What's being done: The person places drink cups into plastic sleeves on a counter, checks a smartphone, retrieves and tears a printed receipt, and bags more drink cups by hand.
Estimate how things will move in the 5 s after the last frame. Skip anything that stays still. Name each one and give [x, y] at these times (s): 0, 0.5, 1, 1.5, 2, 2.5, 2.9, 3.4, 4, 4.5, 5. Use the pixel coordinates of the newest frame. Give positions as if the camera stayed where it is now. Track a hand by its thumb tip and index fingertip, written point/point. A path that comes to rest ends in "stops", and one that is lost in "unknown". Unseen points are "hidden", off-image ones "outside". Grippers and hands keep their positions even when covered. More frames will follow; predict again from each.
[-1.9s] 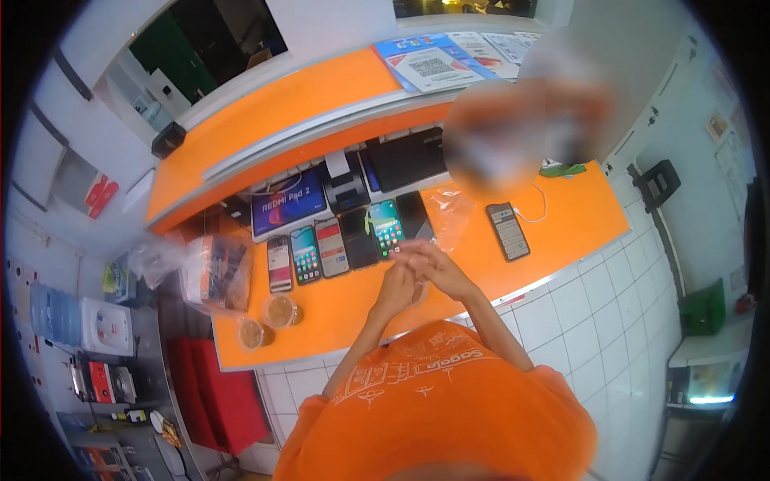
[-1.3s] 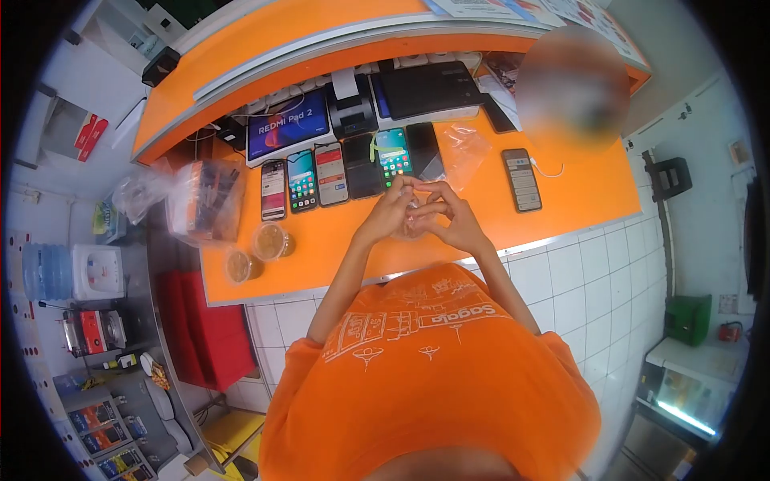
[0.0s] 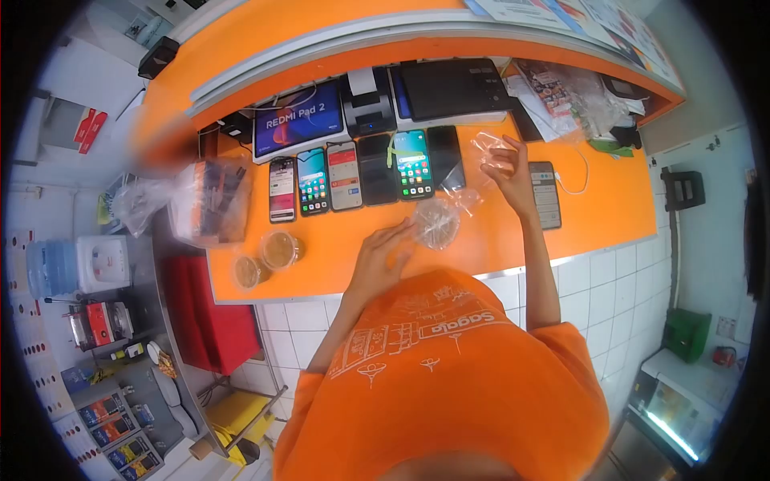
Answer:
clear plastic sleeve: [491, 154] [497, 164] [398, 253] [330, 271] [334, 288] [372, 316] [352, 282] [332, 264] [330, 260] [327, 263] [335, 246]
left hand: [408, 248]/[413, 226] [411, 237]/[412, 212] [356, 249]/[332, 216] [315, 298]/[302, 286] [324, 310]/[324, 299] [343, 319]/[346, 308] [330, 289]/[325, 280] [301, 275]/[299, 271] [298, 275]/[313, 252] [293, 258]/[279, 205] [308, 256]/[296, 232]
right hand: [487, 168]/[502, 141] [512, 163]/[527, 145] [447, 252]/[446, 239] [318, 290]/[321, 265] [320, 310]/[330, 287] [374, 343]/[393, 331] [337, 297]/[347, 280] [330, 267]/[338, 245] [328, 272]/[305, 246] [331, 291]/[310, 264] [342, 252]/[328, 231]

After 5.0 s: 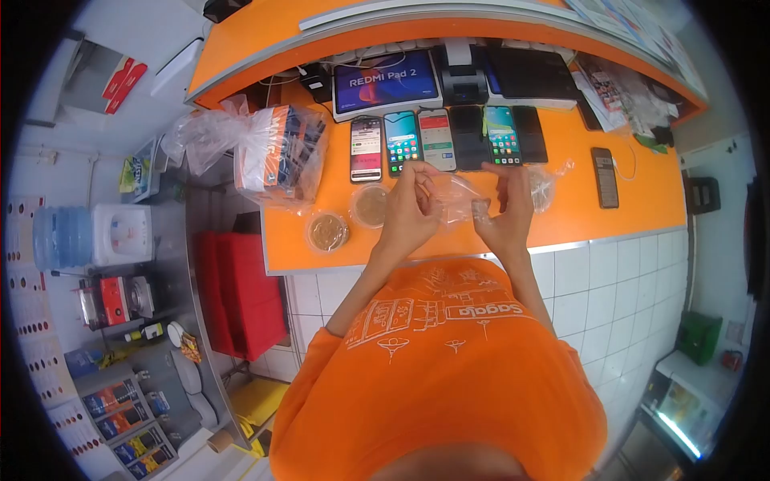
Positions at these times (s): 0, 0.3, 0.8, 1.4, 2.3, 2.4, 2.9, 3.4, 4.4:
clear plastic sleeve: [455, 198] [451, 218] [470, 193] [480, 187] [476, 172] [468, 169] [473, 177] [464, 191] [472, 199]
left hand: [438, 203]/[433, 174] [447, 207]/[437, 170] [443, 196]/[437, 176] [454, 196]/[446, 193] [435, 172]/[430, 152] [447, 181]/[440, 157] [433, 167]/[425, 159] [452, 195]/[440, 182] [430, 196]/[423, 190]
right hand: [487, 196]/[482, 171] [474, 231]/[452, 196] [503, 202]/[503, 176] [493, 187]/[510, 159] [508, 168]/[525, 147] [493, 175]/[501, 152] [502, 175]/[514, 156] [472, 195]/[483, 165] [511, 204]/[528, 185]

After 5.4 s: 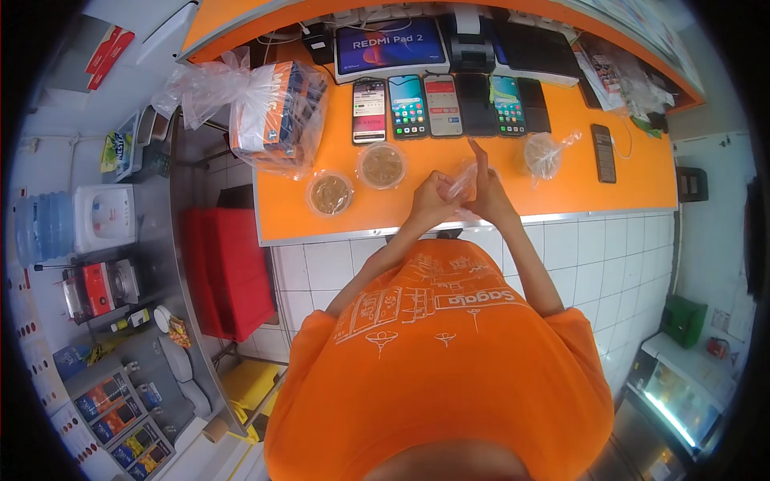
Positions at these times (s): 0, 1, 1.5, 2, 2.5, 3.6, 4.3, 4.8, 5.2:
clear plastic sleeve: [461, 186] [458, 200] [457, 194] [457, 195] [495, 180] [460, 180] [470, 189] [467, 185] [468, 182]
sealed cup of brown drink: [381, 166] [400, 172] [464, 190] [458, 194] [485, 198] [471, 184] hidden hidden hidden
sealed cup of brown drink: [330, 194] [330, 194] [330, 194] [330, 194] [330, 194] [327, 190] [473, 181] stops
long white paper receipt: [468, 20] [468, 20] [468, 20] [468, 20] [468, 20] [468, 20] [468, 20] [469, 27] [490, 63]
left hand: [463, 198]/[450, 185] [440, 188]/[433, 177] [444, 186]/[441, 183] [438, 179]/[441, 171] [491, 191]/[506, 179] [421, 179]/[421, 157] [451, 171]/[457, 140] [416, 155]/[419, 141] [449, 71]/[447, 53]
right hand: [460, 191]/[472, 142] [404, 184]/[416, 137] [455, 200]/[465, 161] [453, 194]/[473, 161] [484, 173]/[494, 151] [320, 205]/[304, 157] [478, 212]/[476, 141] [460, 12]/outside [513, 73]/[496, 41]

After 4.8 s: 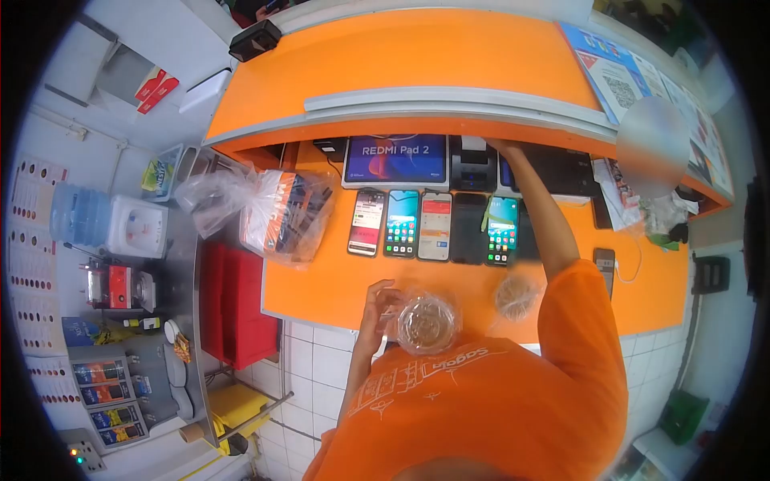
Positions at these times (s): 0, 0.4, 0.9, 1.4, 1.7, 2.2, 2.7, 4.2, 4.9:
long white paper receipt: [474, 143] [464, 211] [511, 202] [494, 234] [475, 228] [460, 243] [446, 235] [426, 256] [286, 199]
short white receipt slip: hidden hidden hidden hidden hidden hidden hidden [481, 243] [345, 202]
left hand: [368, 303]/[388, 278] [437, 202]/[439, 180] [460, 157]/[464, 136] [496, 205]/[503, 193] [455, 213]/[455, 174] [461, 237]/[458, 173] [439, 216]/[432, 159] [454, 242]/[456, 241] [301, 160]/[302, 159]
right hand: [466, 127]/[473, 107] [488, 223]/[476, 186] [537, 240]/[521, 216] [510, 236]/[513, 193] [506, 254]/[521, 209] [480, 294]/[496, 253] [477, 298]/[487, 262] [468, 223]/[474, 200] [383, 261]/[375, 206]

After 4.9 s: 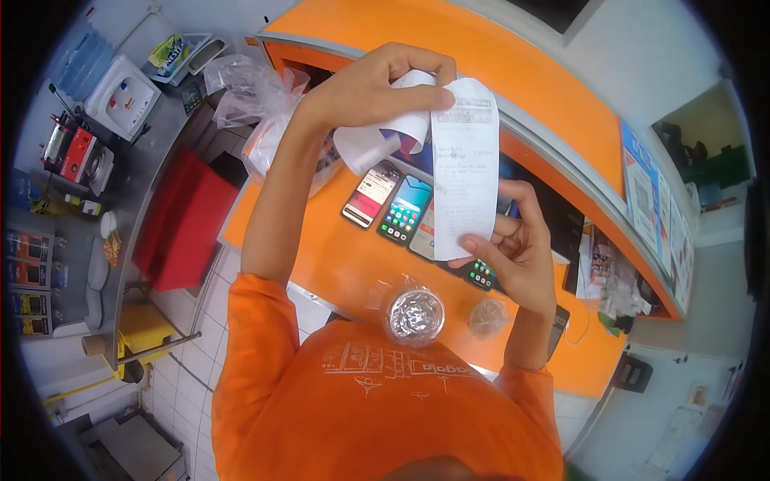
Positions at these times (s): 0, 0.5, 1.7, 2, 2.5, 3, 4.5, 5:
long white paper receipt: [385, 130] [360, 84] [317, 110] [383, 46] [393, 39] [330, 84] [547, 202] [554, 191]
short white receipt slip: [464, 168] [430, 136] [373, 147] [458, 28] [435, 17] [442, 4] hidden hidden
left hand: [448, 105]/[440, 104] [411, 73]/[406, 76] [356, 97]/[353, 98] [416, 9]/[403, 10] [410, 10]/[403, 8] [313, 83]/[323, 77] [493, 239]/[490, 231] [481, 254]/[482, 248]
right hand: [466, 241]/[483, 187] [435, 206]/[448, 158] [377, 211]/[400, 160] [478, 43]/[488, 24] [466, 40]/[453, 19] [470, 21]/outside [587, 182]/[602, 161] [566, 198]/[575, 165]

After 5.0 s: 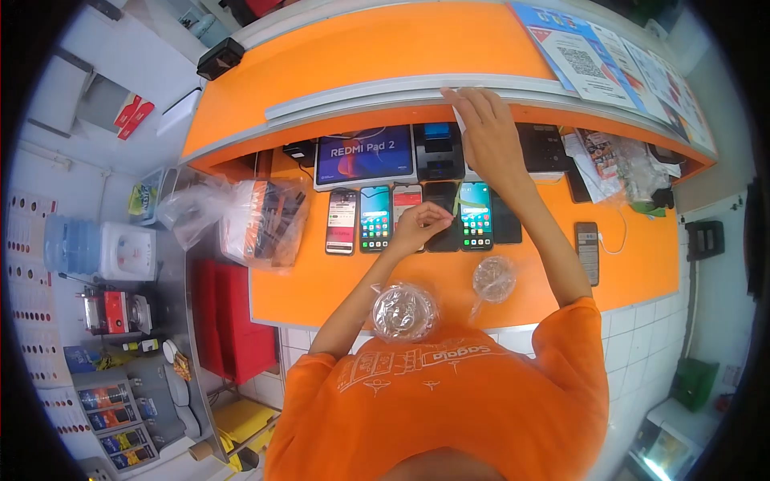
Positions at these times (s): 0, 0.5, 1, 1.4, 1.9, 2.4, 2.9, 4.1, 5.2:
clear plastic sleeve: [402, 311] [402, 311] [400, 309] [414, 319] [412, 320] [413, 320] [411, 316] [386, 336] [395, 320]
sealed cup of brown drink: [404, 313] [404, 313] [404, 313] [404, 313] [412, 316] [417, 318] [417, 316] [396, 330] [396, 316]
long white paper receipt: [458, 126] [456, 134] [453, 143] stops
left hand: [447, 223]/[446, 217] [329, 265]/[357, 254] [374, 300]/[374, 293] [414, 327]/[405, 293] [401, 326]/[394, 295] [397, 322]/[402, 292] [401, 322]/[414, 293] [342, 329]/[333, 326] [378, 311]/[394, 293]
right hand: [471, 124]/[448, 89] [434, 125]/[424, 84] [450, 310]/[450, 268] [455, 335]/[453, 321] [441, 326]/[438, 319] [420, 344]/[409, 328] [408, 352]/[401, 311] [426, 365]/[436, 354] [490, 301]/[502, 289]

